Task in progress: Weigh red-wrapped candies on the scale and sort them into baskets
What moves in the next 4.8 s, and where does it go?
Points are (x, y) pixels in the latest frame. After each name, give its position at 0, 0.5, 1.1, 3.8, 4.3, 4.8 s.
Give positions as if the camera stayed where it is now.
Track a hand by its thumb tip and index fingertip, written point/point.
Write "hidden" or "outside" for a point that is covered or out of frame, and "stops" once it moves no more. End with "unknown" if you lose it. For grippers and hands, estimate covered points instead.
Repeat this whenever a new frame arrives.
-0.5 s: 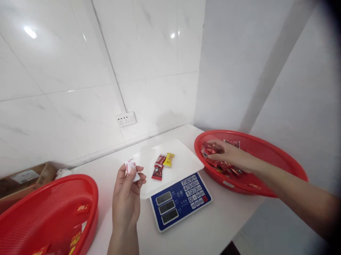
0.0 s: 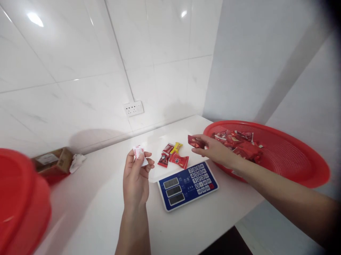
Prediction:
yellow candy: (176, 148) (176, 148) (176, 148) (113, 181) (109, 182) (109, 182)
red packet with pale yellow lettering: (179, 161) (179, 161) (179, 161) (109, 211) hidden hidden
red candy packet with small print: (195, 141) (186, 154) stops
left hand: (142, 153)/(141, 151) (142, 154)/(140, 151) (141, 153)/(140, 149) (118, 176)/(116, 168) (165, 162)/(168, 157) (130, 188)/(128, 177)
right hand: (192, 148)/(189, 138) (187, 147)/(186, 134) (202, 217)/(197, 213) unknown

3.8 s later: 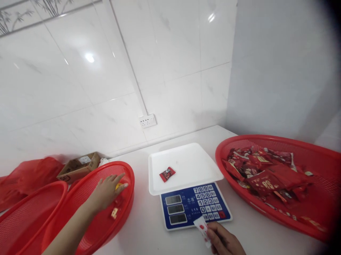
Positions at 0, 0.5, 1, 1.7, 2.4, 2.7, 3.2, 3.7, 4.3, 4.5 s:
dark red candy with black and white logo: (167, 174) (170, 173) hidden hidden hidden hidden hidden hidden hidden (104, 204)
red floral-patterned packet: hidden hidden hidden hidden hidden hidden hidden hidden (251, 154) (205, 158)
left hand: (125, 183)/(126, 175) (168, 176)/(173, 171) (131, 196)/(132, 186) (175, 182)/(174, 172) (160, 173)/(159, 166) (163, 177)/(163, 170) (166, 179)/(167, 172) (166, 179)/(167, 173) (165, 178)/(165, 172) (152, 174)/(152, 166)

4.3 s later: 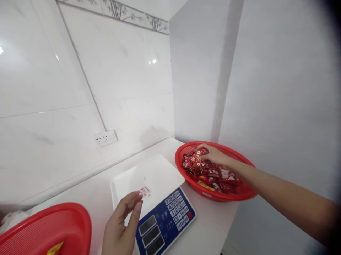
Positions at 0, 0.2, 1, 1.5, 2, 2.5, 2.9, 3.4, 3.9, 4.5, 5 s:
red floral-patterned packet: (198, 156) (173, 166) (147, 181) (147, 181) (147, 181) (147, 181) (147, 181) (147, 181) hidden hidden hidden
large plain red packet: hidden hidden hidden hidden hidden (210, 160) (183, 149) (152, 182) stops
small bright red candy: hidden (180, 157) (160, 154) (158, 158) hidden hidden hidden hidden hidden hidden hidden
left hand: (140, 201)/(138, 194) (125, 202)/(122, 192) (108, 204)/(108, 195) (114, 204)/(113, 194) (126, 200)/(122, 192) (130, 201)/(126, 193) (126, 203)/(123, 193) (118, 205)/(116, 194) (125, 203)/(121, 194) (129, 202)/(125, 194) (131, 202)/(127, 194)
right hand: (201, 157)/(197, 149) (176, 165)/(172, 156) (155, 159)/(155, 151) (154, 161)/(154, 152) (209, 168)/(203, 157) (217, 161)/(209, 153) (190, 151)/(188, 145) (186, 162)/(182, 155) (202, 174)/(200, 168) (202, 181)/(196, 176) (208, 174)/(200, 166)

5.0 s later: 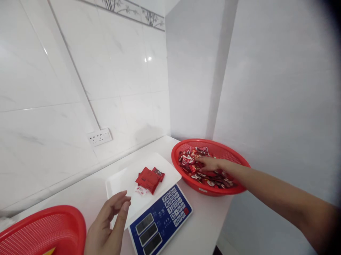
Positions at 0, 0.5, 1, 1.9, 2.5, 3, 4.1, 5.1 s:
small red candy with white logo: hidden hidden hidden hidden (189, 159) (178, 146) (144, 164) (144, 164)
left hand: (127, 202)/(123, 194) (128, 202)/(124, 194) (126, 202)/(123, 193) (125, 204)/(124, 194) (124, 204)/(123, 194) (124, 202)/(124, 194) (110, 206)/(110, 197) (113, 204)/(112, 196)

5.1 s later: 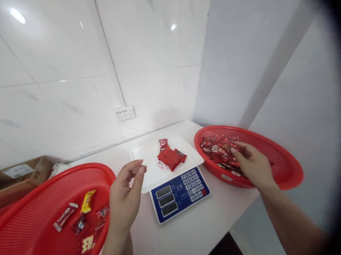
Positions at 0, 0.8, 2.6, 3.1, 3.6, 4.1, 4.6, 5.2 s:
large plain red packet: (170, 159) (170, 159) (170, 159) (170, 159) (170, 159) (162, 151) (174, 154) (174, 162)
left hand: (142, 168)/(140, 162) (146, 169)/(145, 163) (154, 169)/(148, 164) (154, 170)/(149, 164) (152, 170)/(149, 164) stops

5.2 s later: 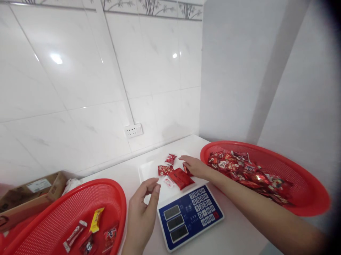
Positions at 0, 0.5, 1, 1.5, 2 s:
left hand: (158, 186)/(157, 180) (159, 185)/(158, 181) (155, 187)/(155, 180) (142, 185)/(143, 179) (160, 185)/(160, 179)
right hand: (184, 163)/(177, 160) (174, 161)/(173, 165) (187, 161)/(184, 154) (220, 235)/(227, 251) (214, 243)/outside

